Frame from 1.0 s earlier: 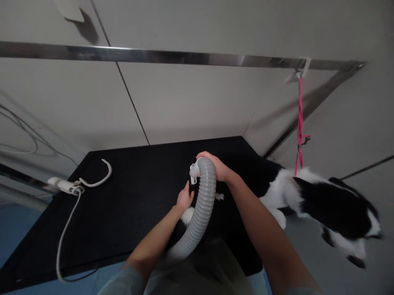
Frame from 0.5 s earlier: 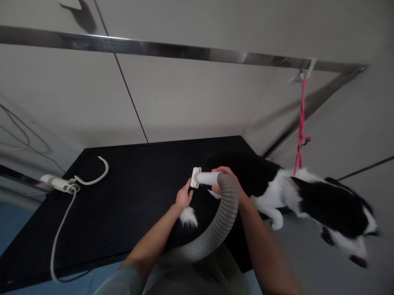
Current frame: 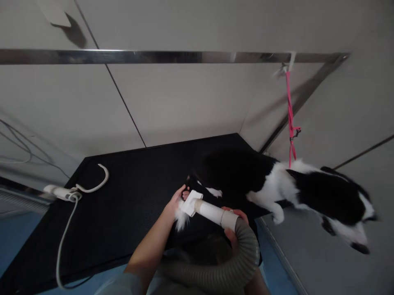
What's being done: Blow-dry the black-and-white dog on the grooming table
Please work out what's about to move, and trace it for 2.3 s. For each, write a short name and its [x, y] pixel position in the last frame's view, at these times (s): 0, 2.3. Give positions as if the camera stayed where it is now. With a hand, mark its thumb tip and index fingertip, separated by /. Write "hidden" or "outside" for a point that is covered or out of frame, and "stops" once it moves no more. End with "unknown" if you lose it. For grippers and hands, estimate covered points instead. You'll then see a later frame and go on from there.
grey dryer hose with white nozzle: [237, 225] [245, 237]
left hand: [189, 185]/[189, 189] [195, 197]/[195, 200]
right hand: [224, 226]/[232, 212] [233, 239]/[242, 226]

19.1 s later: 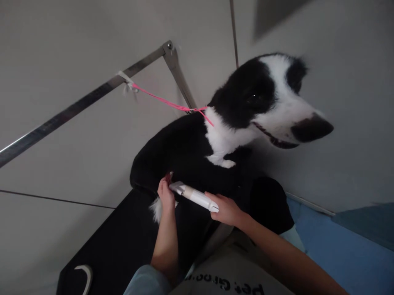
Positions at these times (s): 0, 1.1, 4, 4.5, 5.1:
grey dryer hose with white nozzle: [204, 202] [209, 198] [237, 205] [241, 202] [241, 205]
left hand: [163, 182]/[166, 177] [176, 172]/[179, 170] [216, 150]/[215, 154] [224, 155]/[221, 153] [222, 152]/[220, 150]
right hand: [214, 212]/[205, 192] [215, 209]/[211, 188] [236, 222]/[237, 196] [240, 216]/[239, 196] [246, 217]/[242, 193]

